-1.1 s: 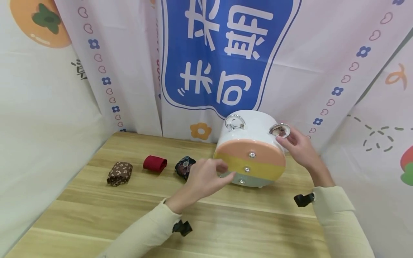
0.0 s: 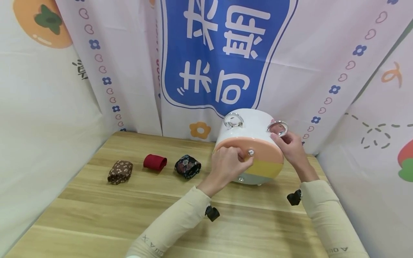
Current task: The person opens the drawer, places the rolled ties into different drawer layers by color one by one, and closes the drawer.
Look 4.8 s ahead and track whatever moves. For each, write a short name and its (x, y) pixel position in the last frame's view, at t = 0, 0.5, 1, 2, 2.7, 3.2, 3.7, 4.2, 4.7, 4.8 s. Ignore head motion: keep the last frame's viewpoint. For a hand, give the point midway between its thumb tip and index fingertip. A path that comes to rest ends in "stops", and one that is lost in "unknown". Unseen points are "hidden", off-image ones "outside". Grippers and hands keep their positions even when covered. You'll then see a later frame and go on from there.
peach pink drawer: (250, 149) (250, 149) (250, 151) (250, 157) (251, 163) stops
left hand: (241, 161) (243, 159) (242, 161) (243, 175) (243, 184) (242, 188) (239, 192) (212, 192) (181, 179) (176, 177)

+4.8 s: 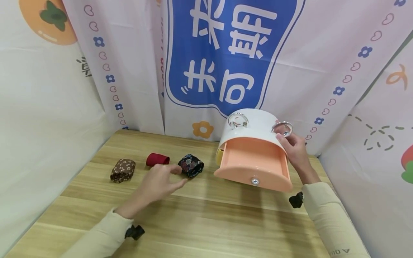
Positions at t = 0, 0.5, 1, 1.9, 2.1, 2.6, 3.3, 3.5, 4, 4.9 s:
rolled red tie: (158, 159) (158, 159) (158, 159) (161, 162) (161, 162) (162, 161) (165, 161) (170, 159) (188, 150) (224, 142)
left hand: (179, 176) (155, 165) (153, 159) (150, 163) (150, 163) (154, 163) (156, 163) (161, 161) (176, 154) (213, 145)

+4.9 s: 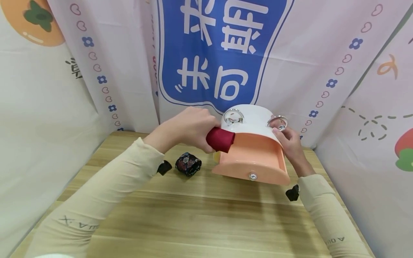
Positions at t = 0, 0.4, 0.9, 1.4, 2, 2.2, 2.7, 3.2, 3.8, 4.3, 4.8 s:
rolled red tie: (220, 139) (234, 142) (248, 149) (253, 152) (256, 155) stops
left hand: (209, 143) (222, 145) (237, 151) (241, 155) (243, 157) (244, 156) (236, 148) (218, 161) (226, 187) (240, 186) (243, 181)

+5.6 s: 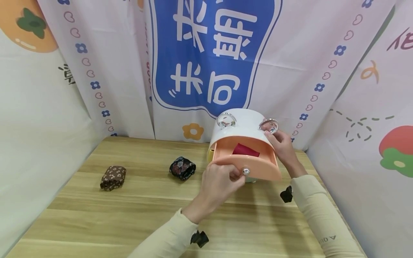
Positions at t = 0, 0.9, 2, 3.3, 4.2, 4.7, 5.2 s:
peach pink drawer: (245, 161) (245, 154) (243, 147) stops
yellow drawer: (210, 156) (210, 156) (210, 156) (210, 156) (243, 164) stops
left hand: (237, 175) (236, 163) (235, 156) (231, 171) stops

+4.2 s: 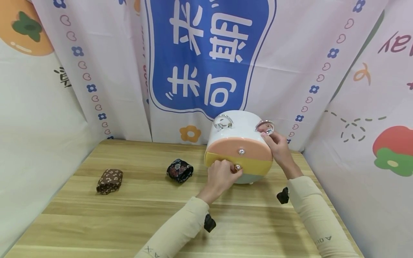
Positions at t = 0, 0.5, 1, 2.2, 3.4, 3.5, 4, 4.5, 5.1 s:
yellow drawer: (240, 165) (240, 165) (240, 165) (240, 167) (239, 170) (239, 170) (239, 173) stops
left hand: (231, 173) (231, 174) (231, 172) (230, 175) (229, 183) (229, 184) (229, 187) (230, 190) (231, 195)

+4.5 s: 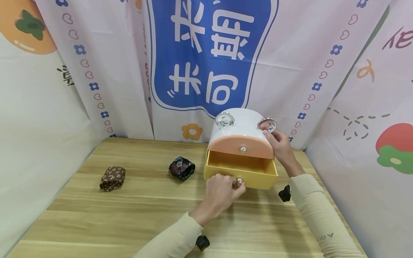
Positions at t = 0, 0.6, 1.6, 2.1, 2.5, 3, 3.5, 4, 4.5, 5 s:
left hand: (231, 187) (232, 192) (234, 195) (215, 196) (188, 192) (151, 182) (123, 176) (112, 176) (109, 179) (111, 180)

